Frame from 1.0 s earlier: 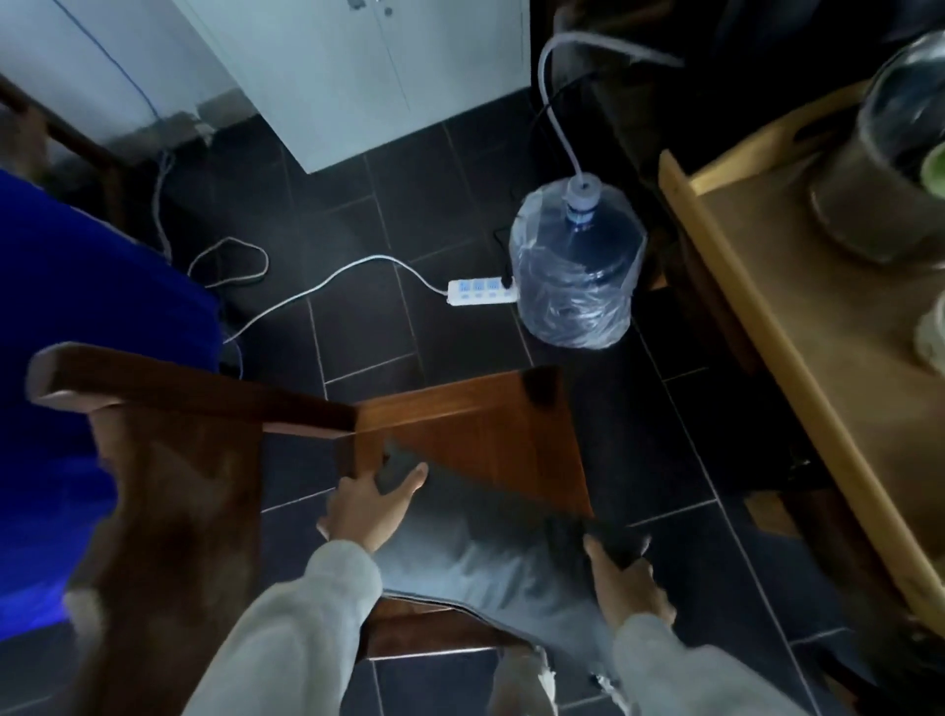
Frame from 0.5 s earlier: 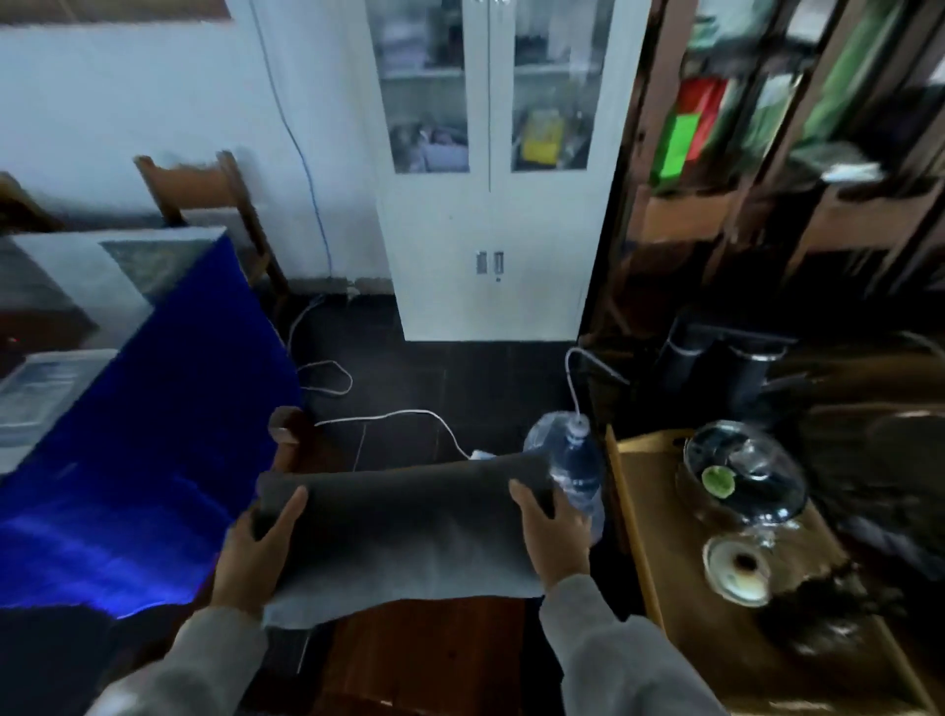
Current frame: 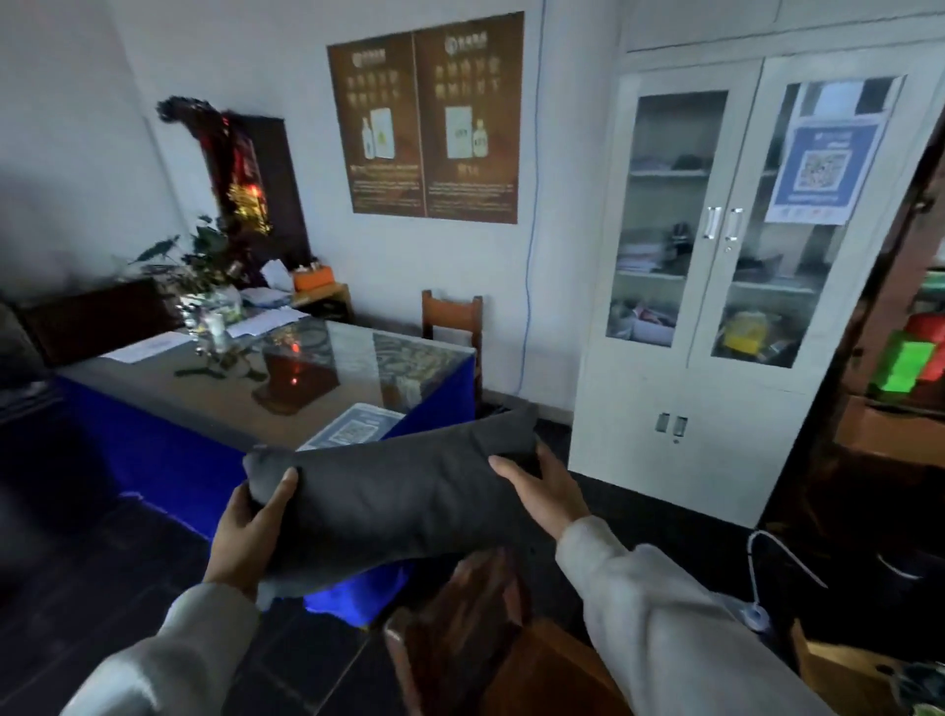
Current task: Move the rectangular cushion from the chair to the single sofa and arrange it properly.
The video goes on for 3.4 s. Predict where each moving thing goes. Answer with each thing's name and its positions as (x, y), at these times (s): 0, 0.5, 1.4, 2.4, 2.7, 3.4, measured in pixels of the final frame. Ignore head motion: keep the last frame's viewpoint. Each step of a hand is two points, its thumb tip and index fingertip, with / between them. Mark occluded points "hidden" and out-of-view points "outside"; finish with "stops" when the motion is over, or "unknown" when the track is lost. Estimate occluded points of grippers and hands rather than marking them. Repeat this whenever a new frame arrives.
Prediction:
dark gray rectangular cushion: (396, 499) outside hidden hidden hidden hidden
left hand: (291, 469)/(282, 477) outside unknown
right hand: (491, 454)/(504, 435) outside unknown

